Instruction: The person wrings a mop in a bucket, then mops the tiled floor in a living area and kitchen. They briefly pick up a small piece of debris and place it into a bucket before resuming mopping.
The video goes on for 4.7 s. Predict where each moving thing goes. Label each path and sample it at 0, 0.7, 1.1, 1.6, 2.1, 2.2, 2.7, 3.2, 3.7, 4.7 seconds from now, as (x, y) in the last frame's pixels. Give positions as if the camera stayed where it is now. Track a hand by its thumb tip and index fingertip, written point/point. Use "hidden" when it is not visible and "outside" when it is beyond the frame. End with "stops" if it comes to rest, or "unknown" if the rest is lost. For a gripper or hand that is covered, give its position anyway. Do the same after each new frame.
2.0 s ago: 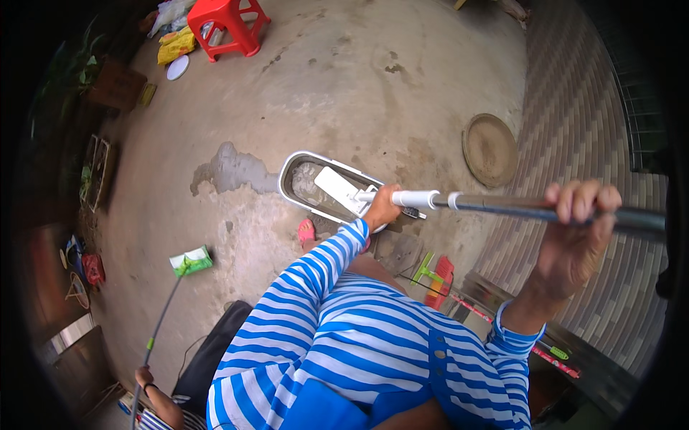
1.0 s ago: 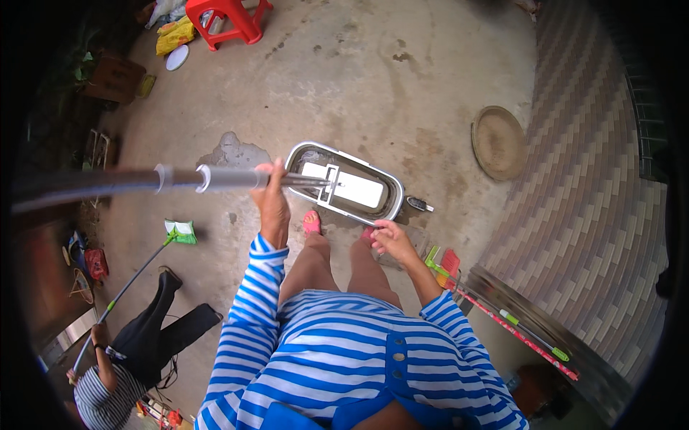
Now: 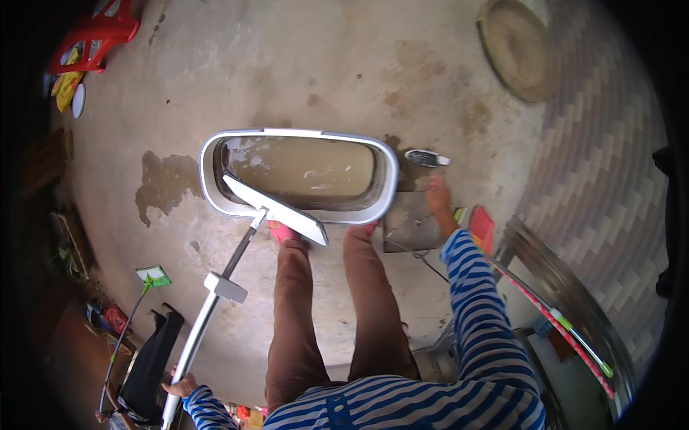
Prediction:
white flat mop with metal handle: (207, 310) (216, 348) (224, 341) (240, 332) (255, 332) (255, 331) (260, 341) (253, 340) (252, 344) (223, 345)
white scrub brush with dark bristles: (426, 158) (420, 155) (431, 201) (316, 185) (248, 189) (234, 202) (247, 178) (258, 169) (227, 250) (211, 267)
left hand: (161, 383)/(170, 373) (188, 376)/(195, 379) (204, 374)/(200, 380) (209, 365)/(209, 369) (215, 373)/(221, 368) (214, 372)/(222, 367) (224, 373)/(231, 372) (237, 369)/(234, 369) (238, 381)/(231, 378) (193, 381)/(195, 379)
right hand: (429, 187)/(432, 177) (417, 169)/(423, 163) (441, 203)/(441, 195) (333, 169)/(330, 177) (256, 182)/(260, 177) (241, 193)/(244, 188) (251, 174)/(252, 167) (261, 162)/(261, 157) (251, 254)/(234, 253) (237, 269)/(218, 267)

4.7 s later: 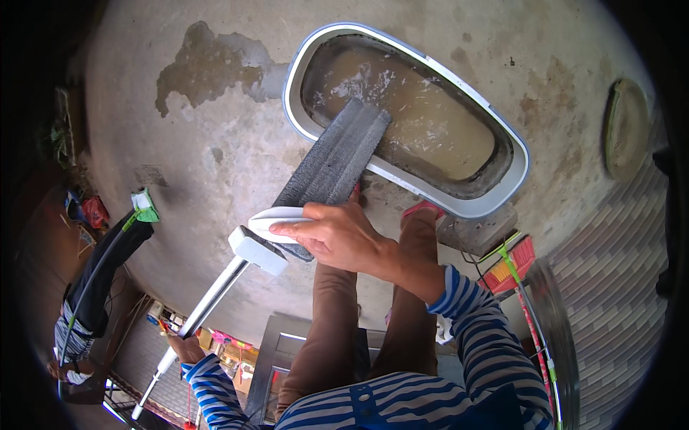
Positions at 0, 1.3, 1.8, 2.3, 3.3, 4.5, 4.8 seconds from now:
white flat mop with metal handle: (219, 288) (189, 271) (176, 265) (170, 268) (186, 282) (189, 288) (190, 287)
white scrub brush with dark bristles: (280, 225) (385, 142) (341, 146) (276, 141) (380, 99) (264, 209) (321, 169)
left hand: (173, 327)/(177, 324) (138, 321)/(143, 311) (120, 315)/(127, 309) (120, 320)/(122, 313) (142, 328)/(147, 323) (145, 331)/(151, 323) (146, 335)/(152, 327)
right hand: (311, 230)/(286, 222) (398, 150)/(392, 136) (361, 154)/(352, 136) (296, 154)/(280, 135) (396, 103)/(384, 92) (286, 228)/(263, 207) (343, 185)/(323, 165)

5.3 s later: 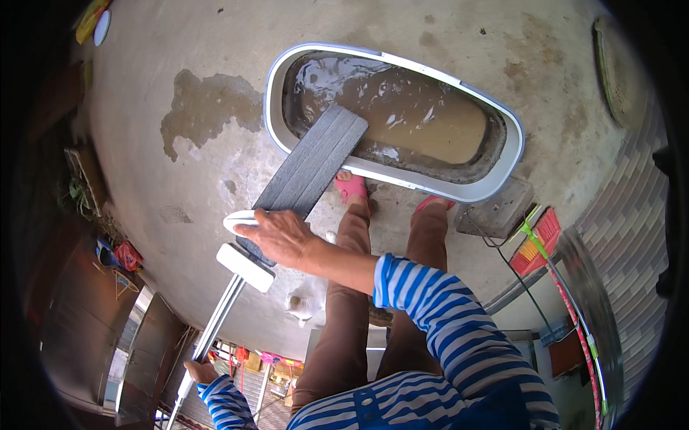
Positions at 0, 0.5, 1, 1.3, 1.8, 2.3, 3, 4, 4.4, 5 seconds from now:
white flat mop with metal handle: (222, 309) (226, 305) (221, 304) (216, 310) (215, 308) (216, 307) (198, 325) outside outside outside
white scrub brush with dark bristles: (245, 224) (375, 103) (298, 197) (405, 93) (275, 212) (394, 118) (456, 143) (528, 160) stops
left hand: (184, 359)/(191, 351) (185, 353)/(198, 348) (175, 356)/(181, 350) (168, 362)/(173, 357) (159, 368)/(164, 365) (162, 362)/(167, 359) (171, 375)/(166, 374) outside unknown
right hand: (266, 226)/(242, 215) (384, 113)/(372, 97) (321, 201)/(301, 185) (402, 106)/(395, 93) (301, 213)/(277, 202) (409, 128)/(398, 116) (479, 160)/(482, 145) (396, 311)/(397, 285) (420, 335)/(439, 307) (488, 373)/(460, 299)

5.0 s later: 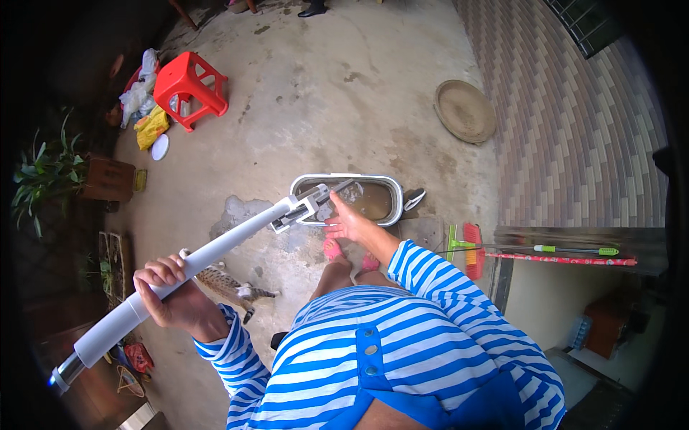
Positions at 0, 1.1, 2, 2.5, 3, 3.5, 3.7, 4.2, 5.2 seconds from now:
white flat mop with metal handle: (237, 234) (221, 253) (199, 180) (215, 128) (252, 133) (321, 208) (314, 228) (371, 281) (460, 365)
left hand: (137, 281)/(158, 288) (114, 302)/(134, 309) (61, 211)/(86, 220) unknown
right hand: (329, 192)/(332, 207) (338, 249)/(334, 246) (307, 225)/(310, 230) (306, 248)/(315, 250) (332, 218)/(335, 218) (343, 222)/(358, 184) (326, 207)/(341, 228) (424, 243)/(416, 268) (488, 348)/(466, 361)

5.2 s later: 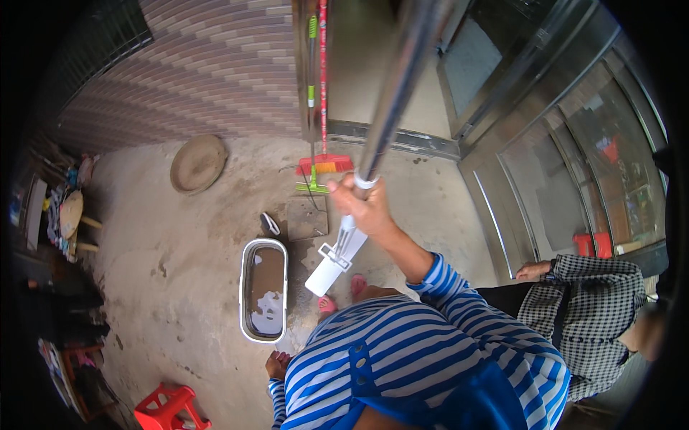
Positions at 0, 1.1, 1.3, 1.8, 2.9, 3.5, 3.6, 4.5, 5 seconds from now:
white flat mop with metal handle: (353, 213) (442, 82) (436, 62) (438, 42) (424, 10) (414, 2) (413, 0) outside outside
left hand: (275, 351)/(280, 352) (361, 245)/(356, 247) (352, 207)/(355, 209) (370, 171)/(369, 175) (377, 132)/(371, 133) (356, 65)/(358, 70) (354, 48)/(355, 52) outside outside
right hand: (332, 185)/(351, 206) (454, 47)/(458, 57) (450, 25)/(454, 34) (443, 14)/(447, 22) outside/(435, 3) outside outside outside outside

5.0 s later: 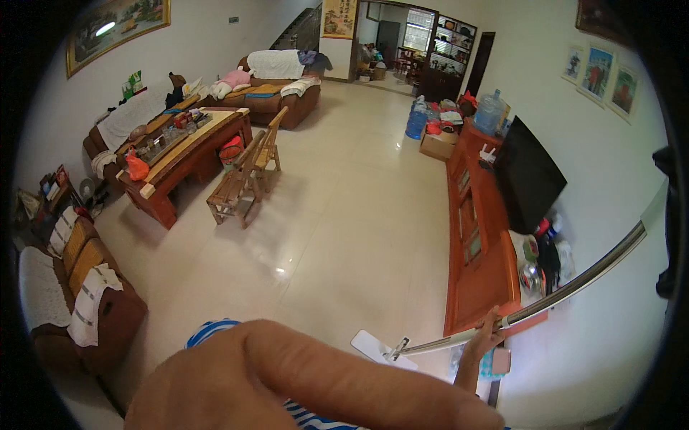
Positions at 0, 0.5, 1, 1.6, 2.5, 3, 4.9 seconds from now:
white flat mop with metal handle: (458, 339) (437, 199) (426, 137) (410, 98) (399, 78) (397, 72) (398, 56)
right hand: (496, 308)/(489, 322) (464, 171)/(461, 183) (440, 125)/(438, 131) (419, 89)/(416, 94) (407, 73)/(405, 75) (403, 68)/(402, 70) (403, 53)/(402, 54)

